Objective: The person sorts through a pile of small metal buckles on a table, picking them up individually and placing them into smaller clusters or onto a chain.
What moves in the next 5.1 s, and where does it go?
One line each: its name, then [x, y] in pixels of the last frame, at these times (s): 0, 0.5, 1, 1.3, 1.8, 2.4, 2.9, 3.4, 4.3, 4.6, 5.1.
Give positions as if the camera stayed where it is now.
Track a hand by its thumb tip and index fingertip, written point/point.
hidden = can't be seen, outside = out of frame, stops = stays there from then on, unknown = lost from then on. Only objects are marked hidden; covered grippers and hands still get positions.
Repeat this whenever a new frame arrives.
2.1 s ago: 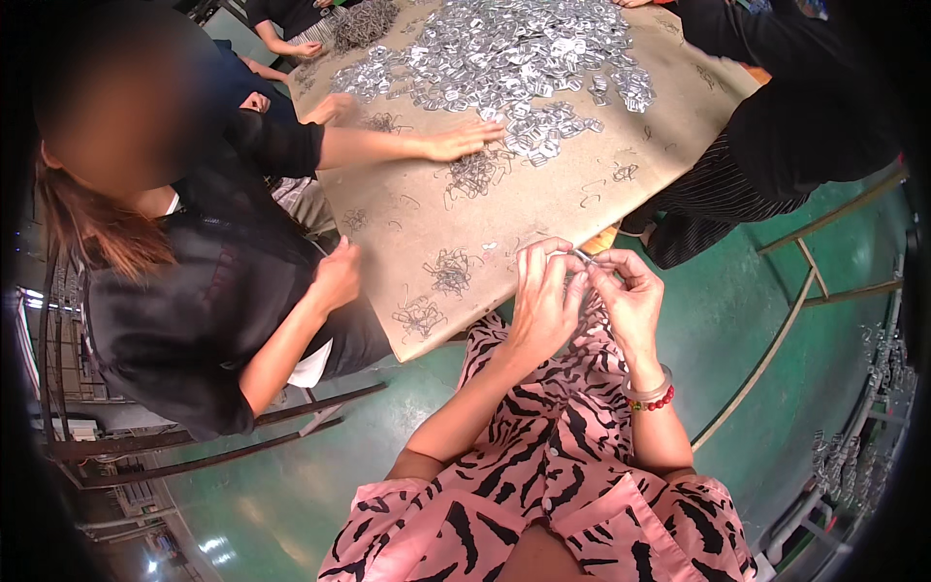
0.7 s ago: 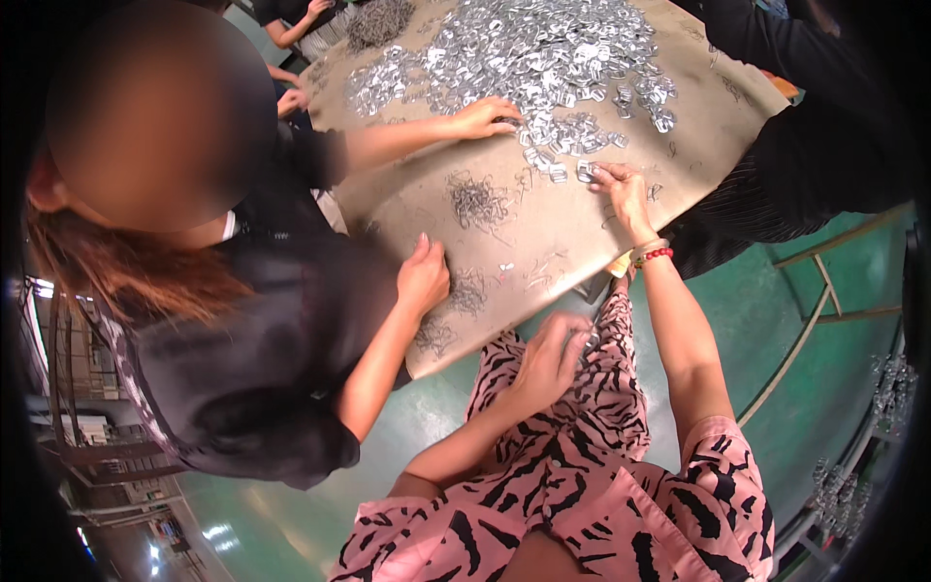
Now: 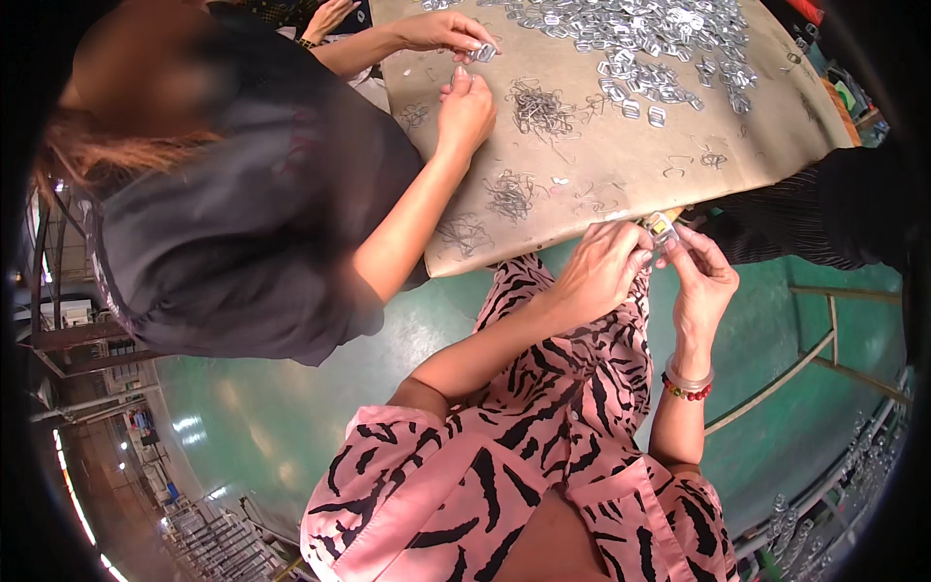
chain of metal buckles: [643, 255] [607, 247] [644, 263] [646, 275] [646, 252] [640, 249] [634, 247] [631, 239] [662, 251] [640, 252] hidden
silver metal buckle: [660, 228] [641, 252] [659, 227] [672, 239] hidden hidden hidden hidden hidden hidden hidden
silver metal buckle: [656, 116] [656, 116] [656, 116] [656, 116] [656, 116] [658, 159] [652, 215] [651, 228] [670, 231] hidden hidden
left hand: [643, 253]/[641, 243] [504, 161]/[500, 154] [583, 174]/[579, 169] [659, 247]/[659, 238] [645, 239]/[649, 234] [640, 237]/[641, 232] [632, 240]/[632, 227] [549, 152]/[552, 147] [649, 231]/[652, 223] [638, 243]/[638, 234] [635, 256]/[635, 247]
right hand: [671, 242]/[677, 225] [653, 261]/[658, 248] [672, 237]/[677, 222] [670, 249]/[675, 236] [682, 178]/[684, 156] [669, 168]/[667, 149] [667, 229]/[671, 212] [660, 244]/[664, 227] [683, 227]/[685, 211] [660, 99]/[648, 101] [655, 107]/[659, 103]

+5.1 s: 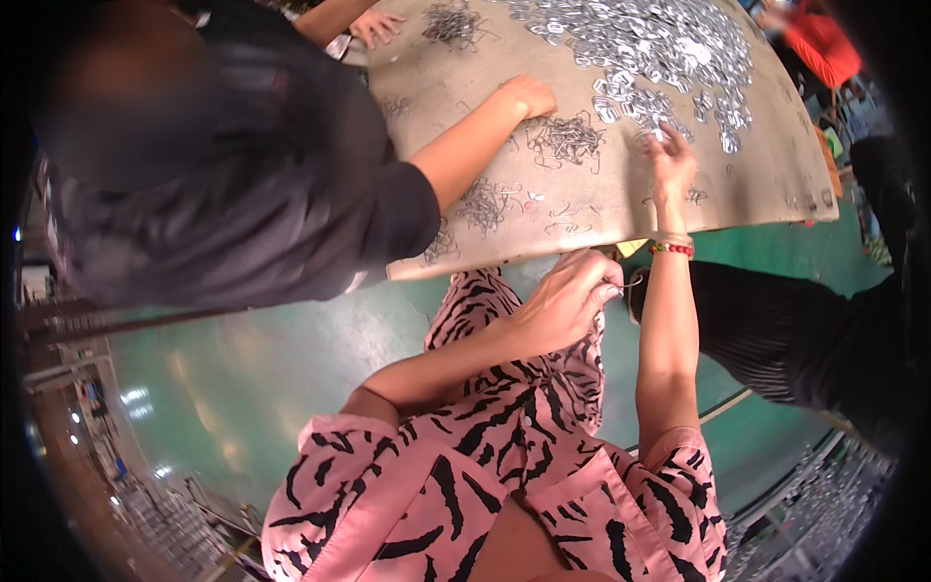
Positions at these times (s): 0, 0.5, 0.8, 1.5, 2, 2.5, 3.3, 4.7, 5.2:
chain of metal buckles: hidden hidden hidden [608, 277] [572, 286] [597, 285] [629, 283] [646, 268] [606, 254]
silver metal buckle: [656, 135] [646, 146] [651, 202] [648, 270] [630, 269] [620, 271] [631, 272] hidden hidden
silver metal buckle: hidden hidden hidden hidden hidden hidden hidden [660, 238] [635, 251]
left hand: [607, 283]/[607, 275] [618, 286]/[621, 277] [624, 277]/[626, 265] [564, 230]/[562, 209] [513, 202]/[511, 192] [569, 212]/[573, 206] [622, 270]/[623, 262] [632, 257]/[634, 250] [604, 251]/[604, 236]
right hand: [645, 136]/[650, 132] [657, 148]/[655, 142] [661, 208]/[668, 191] [657, 285]/[666, 274] [638, 282]/[645, 272] [625, 284]/[640, 265] [625, 288]/[634, 281] [667, 248]/[675, 230] [647, 265]/[654, 249]

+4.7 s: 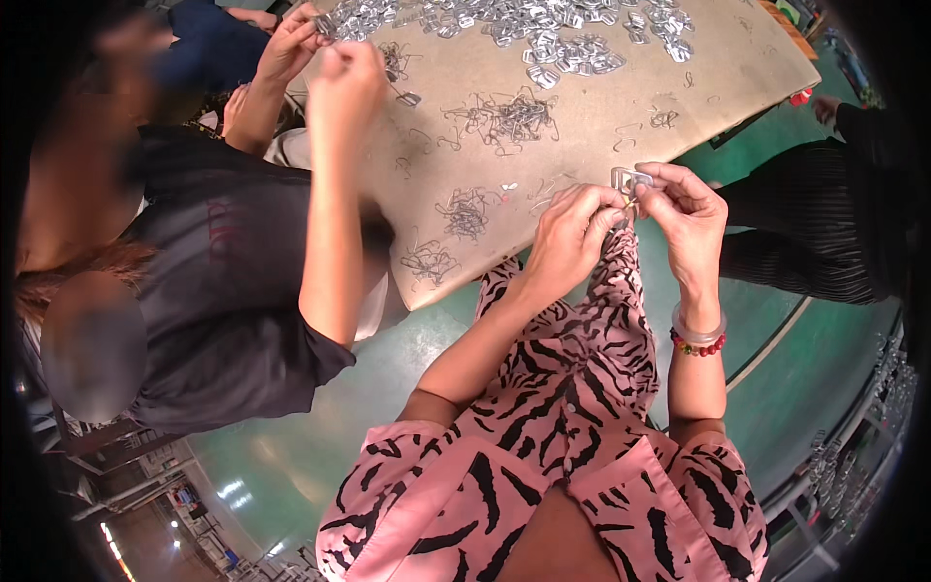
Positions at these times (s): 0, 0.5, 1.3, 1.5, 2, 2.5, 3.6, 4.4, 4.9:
chain of metal buckles: [628, 218] [585, 220] [627, 235] [625, 236] [742, 291] [844, 484] hidden hidden hidden
silver metal buckle: [628, 182] [609, 206] [650, 179] [666, 169] [861, 317] hidden hidden hidden hidden
left hand: [612, 213]/[611, 205] [584, 218]/[579, 203] [585, 153]/[581, 145] [653, 174]/[647, 160] [826, 209]/[826, 188] [640, 227]/[648, 219] [613, 227]/[618, 217] [485, 136]/[484, 130] [477, 115]/[477, 114]
right hand: [640, 189]/[641, 166] [628, 214]/[628, 196] [665, 189]/[664, 161] [665, 181]/[666, 155] [802, 236]/[813, 207] unknown

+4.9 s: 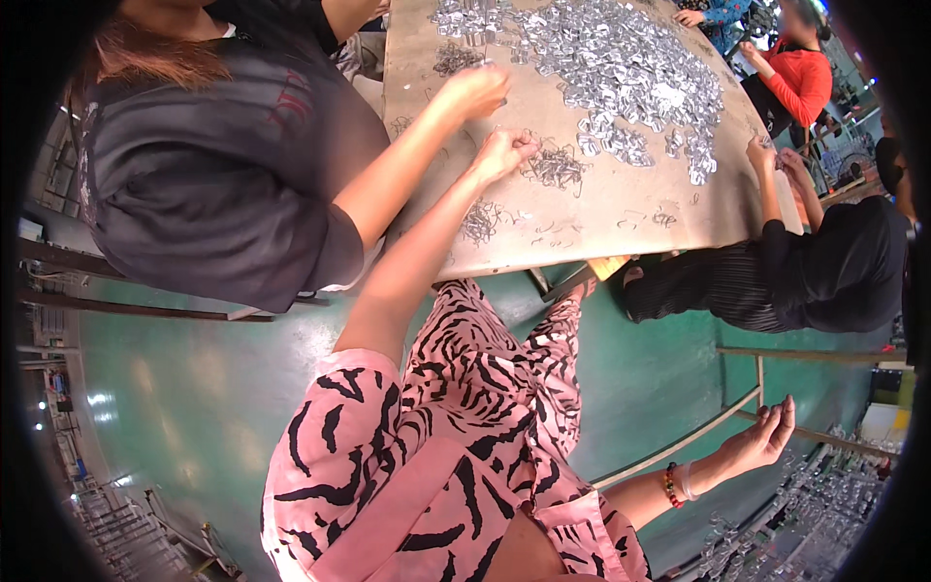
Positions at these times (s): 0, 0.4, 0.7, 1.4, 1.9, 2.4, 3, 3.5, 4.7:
silver metal buckle: hidden hidden hidden hidden hidden hidden [641, 150] [642, 172] [597, 270]
left hand: [536, 149]/[533, 149] [531, 177]/[530, 168] [460, 319]/[463, 314] [435, 267]/[422, 222] [464, 194]/[460, 188] [474, 180]/[471, 176] [557, 276]/[557, 270] [575, 252]/[577, 245] [591, 264]/[591, 260]
right hand: [780, 408]/[789, 396] [767, 406]/[774, 395] [713, 323]/[713, 311] [707, 353]/[706, 341] [707, 354]/[708, 341] [697, 356]/[699, 343] [633, 150]/[639, 144] [640, 178]/[642, 176] [657, 175]/[657, 165]

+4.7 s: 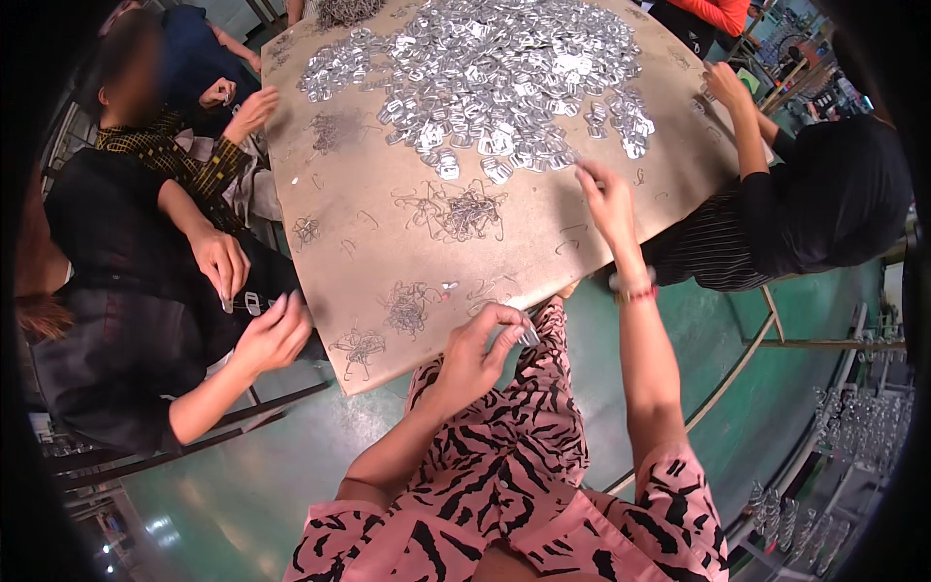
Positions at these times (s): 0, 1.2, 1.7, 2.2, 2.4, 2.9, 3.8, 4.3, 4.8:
silver metal buckle: hidden [557, 165] [564, 309] [559, 319] [572, 318] [551, 341] hidden hidden hidden
silver metal buckle: hidden hidden hidden hidden hidden hidden [566, 171] [558, 207] [554, 329]
left hand: [518, 328]/[518, 322] [535, 346]/[538, 338] [542, 339]/[543, 328] [471, 277]/[470, 261] [430, 230]/[429, 223] [526, 322]/[524, 319] [530, 346]/[533, 346] [527, 337]/[530, 328] [541, 351]/[537, 342]
right hand: [579, 174]/[577, 161] [584, 168]/[571, 157] [571, 319]/[576, 302] [574, 329]/[578, 314] [583, 326]/[589, 311] [566, 346]/[570, 332] [570, 167]/[587, 183] [563, 208]/[562, 200] [566, 341]/[569, 325]

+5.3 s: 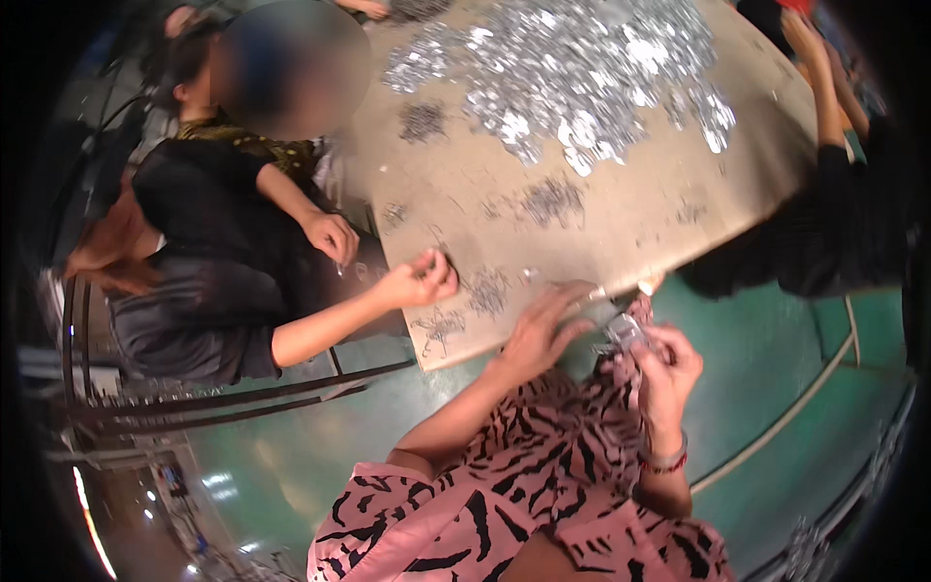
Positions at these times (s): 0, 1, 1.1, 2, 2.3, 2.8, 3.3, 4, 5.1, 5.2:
silver metal buckle: [626, 332] [633, 346] [633, 353] hidden hidden hidden hidden hidden hidden hidden
silver metal buckle: hidden hidden hidden hidden hidden [639, 162] [653, 319] [643, 330] [645, 350] [644, 349]
left hand: [591, 317]/[591, 304] [528, 191]/[524, 187] [542, 198]/[539, 196] [617, 349]/[616, 341] [616, 361]/[614, 354] [620, 366]/[620, 358] [629, 345]/[627, 332] [618, 348]/[619, 314] [606, 215]/[602, 185] [605, 216]/[600, 186]
right hand: [638, 341]/[645, 329] [649, 351]/[654, 338] [648, 360]/[654, 348] [677, 203]/[668, 198] [619, 142]/[620, 126] [632, 165]/[634, 158] [655, 335]/[660, 324] [655, 338]/[660, 328] [665, 352]/[669, 347] [665, 350]/[668, 347]

